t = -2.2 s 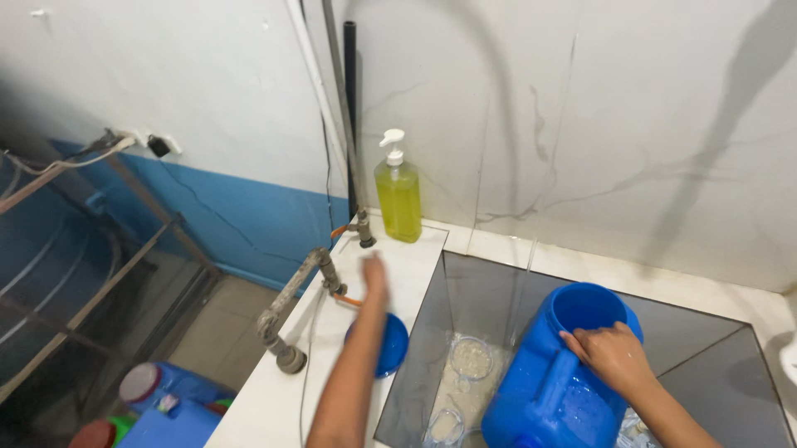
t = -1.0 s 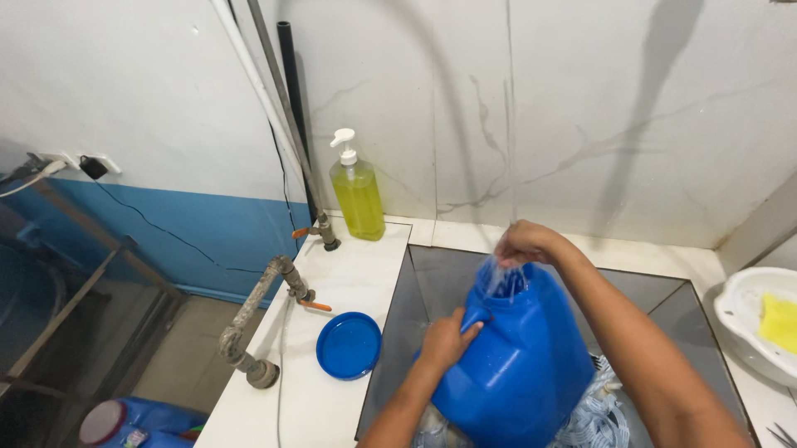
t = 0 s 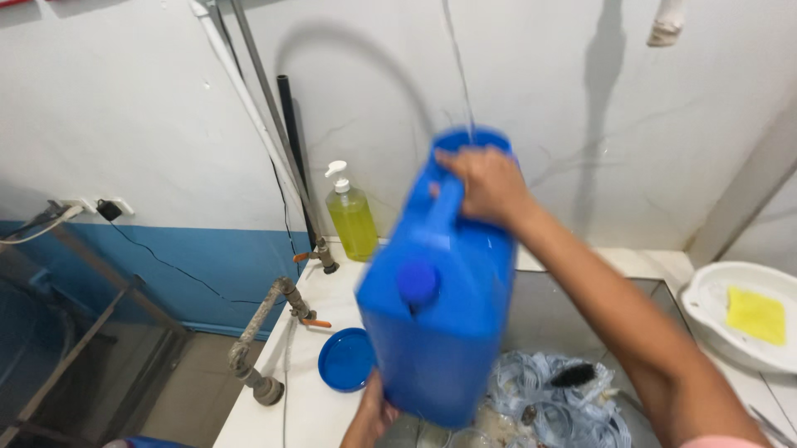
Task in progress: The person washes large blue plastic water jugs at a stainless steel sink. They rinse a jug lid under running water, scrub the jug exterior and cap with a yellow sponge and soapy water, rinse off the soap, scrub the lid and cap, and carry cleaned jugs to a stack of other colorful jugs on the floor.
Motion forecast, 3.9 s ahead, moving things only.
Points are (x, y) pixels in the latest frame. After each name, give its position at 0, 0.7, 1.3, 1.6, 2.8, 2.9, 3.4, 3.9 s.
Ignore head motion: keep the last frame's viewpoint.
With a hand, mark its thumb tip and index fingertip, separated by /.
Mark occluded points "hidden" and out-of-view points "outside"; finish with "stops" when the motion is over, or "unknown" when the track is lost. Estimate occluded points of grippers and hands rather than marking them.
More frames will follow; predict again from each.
blue jug with small blue cap: (442, 286) (420, 306) (382, 288) (409, 293) (540, 308) (517, 342) (516, 385) (512, 361)
left hand: (383, 358)/(409, 363) (303, 374)/(334, 372) (249, 363)/(283, 354) (292, 355)/(321, 350) (427, 227)/(420, 217) (444, 261)/(434, 249) (484, 356)/(468, 344) (492, 315)/(477, 295)
right hand: (441, 198)/(445, 166) (434, 167)/(454, 157) (426, 157)/(449, 155) (443, 163)/(465, 154) (636, 309)/(655, 290) (625, 319)/(646, 291) (492, 270)/(490, 269) (487, 255)/(482, 258)

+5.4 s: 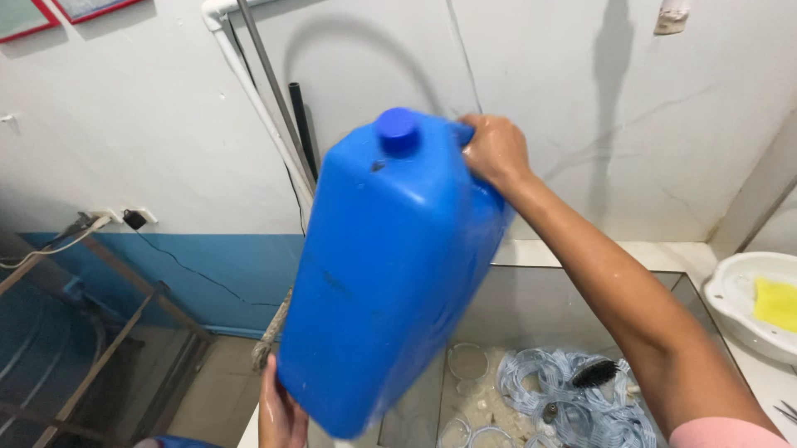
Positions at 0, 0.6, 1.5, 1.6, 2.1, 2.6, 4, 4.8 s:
blue jug with small blue cap: (389, 274) (412, 260) (623, 305) (631, 307) (645, 304) (637, 298) (591, 349) (612, 413)
round blue jug lid: (368, 359) (368, 359) (368, 359) (368, 359) (368, 359) (368, 359) (369, 353) (501, 303)
orange valve lever: hidden hidden (329, 320) (318, 311) (309, 311) (316, 314) (334, 323) (334, 323)
left hand: (285, 361)/(313, 359) (303, 354)/(328, 349) (328, 292)/(328, 294) (318, 283)/(319, 285) (314, 295)/(309, 288) (322, 302)/(304, 292) (389, 379)/(389, 365) (501, 277)/(505, 285)
right hand: (458, 143)/(461, 121) (456, 137)/(468, 129) (584, 318)/(572, 309) (581, 321)/(570, 313) (581, 336)/(570, 327) (576, 338)/(568, 327) (669, 333)/(670, 317) (515, 244)/(512, 250)

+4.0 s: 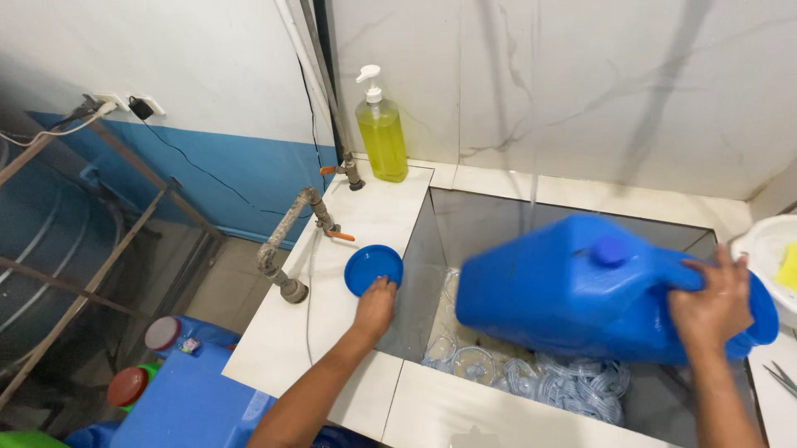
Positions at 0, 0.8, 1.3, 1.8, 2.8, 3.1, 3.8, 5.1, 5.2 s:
blue jug with small blue cap: (598, 292) (603, 352) (603, 352) (603, 352) (603, 352) (604, 353) (588, 328) outside outside
round blue jug lid: (374, 270) (514, 238) (537, 186) (544, 188) (651, 264) (711, 359) (678, 294) outside outside
left hand: (390, 296)/(392, 284) (518, 212)/(521, 221) (533, 214)/(539, 207) (369, 189)/(352, 175) (517, 251)/(502, 245) (632, 370)/(607, 343) (607, 324)/(586, 311) outside outside
right hand: (683, 287)/(689, 271) (541, 178)/(536, 184) (536, 214)/(530, 195) (542, 225)/(531, 215) (690, 246)/(681, 243) (746, 325)/(732, 316) (718, 324)/(710, 345) outside/(203, 433) outside

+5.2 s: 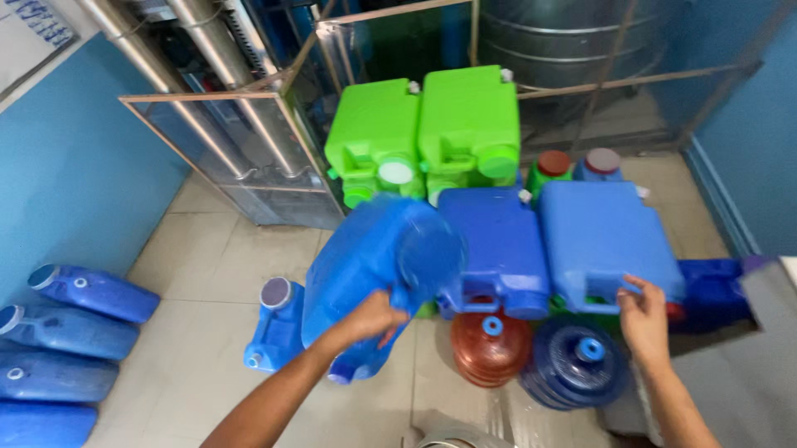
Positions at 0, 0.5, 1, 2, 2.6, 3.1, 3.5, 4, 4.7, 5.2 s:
blue jug with small blue cap: (374, 284) (377, 263) (390, 251) (380, 267) (380, 267) hidden hidden hidden hidden hidden
round blue jug lid: (431, 253) (408, 308) (412, 301) (413, 303) hidden hidden hidden hidden hidden hidden
blue jug with purple lid: (276, 326) (276, 326) (276, 326) (278, 325) (548, 297) hidden outside outside outside outside
large clear plastic lid seal: (275, 292) (275, 292) (275, 292) (279, 273) (627, 82) hidden hidden hidden hidden hidden
small white plastic cap seal: (255, 360) (255, 360) (255, 360) (263, 366) outside outside outside outside outside outside
left hand: (406, 319)/(392, 332) (384, 327)/(384, 321) (402, 325)/(399, 305) (290, 311)/(289, 316) (585, 286)/(556, 277) unknown
right hand: (621, 290)/(626, 276) (516, 283)/(515, 268) (446, 277)/(444, 266) (402, 303)/(402, 291) outside unknown

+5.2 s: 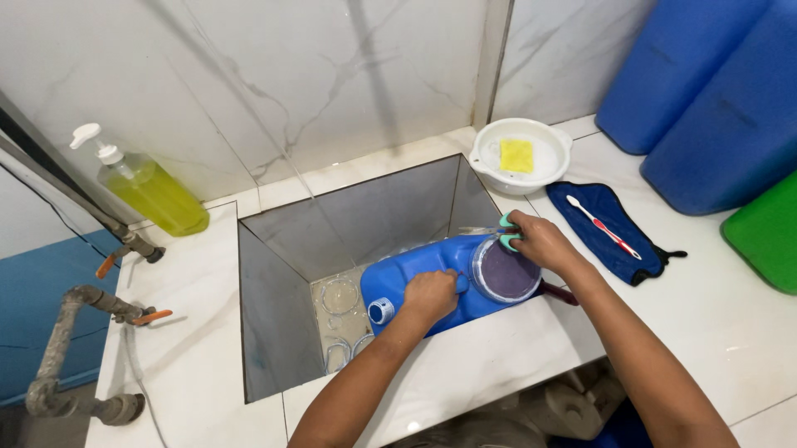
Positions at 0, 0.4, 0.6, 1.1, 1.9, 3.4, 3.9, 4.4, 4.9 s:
blue jug with purple lid: (446, 284) (443, 285) (437, 282) (396, 271) (378, 260) (355, 272) (361, 271) (365, 270) (368, 269)
scissors with mint green handles: (502, 231) (504, 218) (492, 204) (436, 184) (468, 183) (420, 248) (431, 239) (426, 228) (429, 225)
large clear plastic lid seal: (506, 270) (505, 271) (499, 262) (425, 223) (423, 232) hidden hidden hidden hidden
small white plastic cap seal: (381, 311) (379, 314) (371, 308) (324, 310) hidden (393, 245) (398, 242) (408, 252) (413, 256)
left hand: (450, 288)/(447, 284) (450, 290)/(446, 285) (442, 285)/(436, 281) (386, 265)/(376, 256) (359, 242)/(349, 243) (340, 216)/(342, 221) (339, 217)/(346, 221) (353, 219)/(357, 222) (362, 219)/(365, 223)
right hand: (512, 244)/(511, 224) (505, 232)/(507, 216) (495, 210)/(503, 202) (435, 192)/(443, 184) (480, 193)/(484, 187) (425, 239)/(428, 272) (434, 233)/(430, 268) (422, 244)/(422, 233) (419, 239)/(423, 236)

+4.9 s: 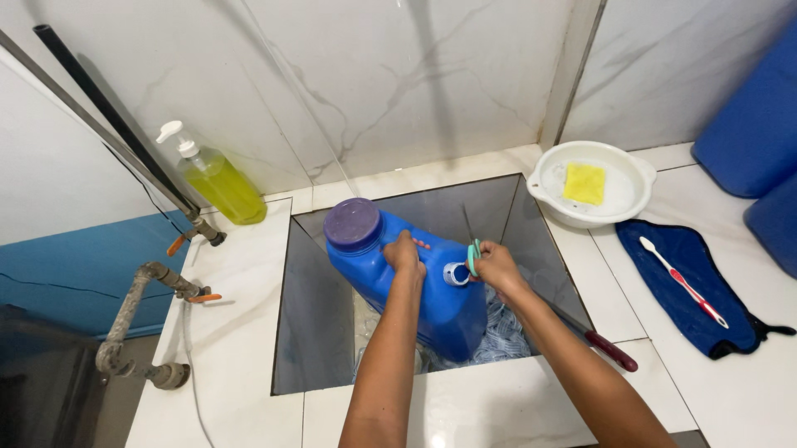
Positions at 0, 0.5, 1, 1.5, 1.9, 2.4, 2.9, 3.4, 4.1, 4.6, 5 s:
blue jug with purple lid: (408, 280) (403, 282) (414, 277) (429, 273) (432, 278) (424, 280) (397, 280) (379, 304) (383, 299) (394, 293) (417, 280)
scissors with mint green handles: (472, 251) (508, 273) (609, 282) stops
yellow sponge: (584, 183) (584, 183) (584, 183) (552, 159) (436, 187) (420, 220) (405, 250) (392, 276) (384, 291) (410, 262) hidden
small white plastic cap seal: (456, 274) (487, 292) hidden hidden hidden hidden hidden hidden hidden hidden hidden
left hand: (409, 229)/(411, 233) (388, 224)/(394, 228) (412, 257)/(411, 261) (429, 260)/(415, 243) (440, 254)/(419, 254) (431, 266)/(408, 269) (370, 267)/(356, 279) (326, 285)/(323, 306) (327, 282)/(329, 304) (342, 273)/(350, 291) (395, 266)/(386, 273)
right hand: (464, 258)/(470, 255) (501, 271)/(504, 264) (607, 269)/(609, 271) (547, 170)/(551, 157) (436, 206)/(437, 203) (421, 224)/(428, 220) (379, 318)/(372, 308) (393, 291)/(390, 279) (391, 304)/(399, 281) (408, 279)/(415, 262) (461, 230)/(453, 239)

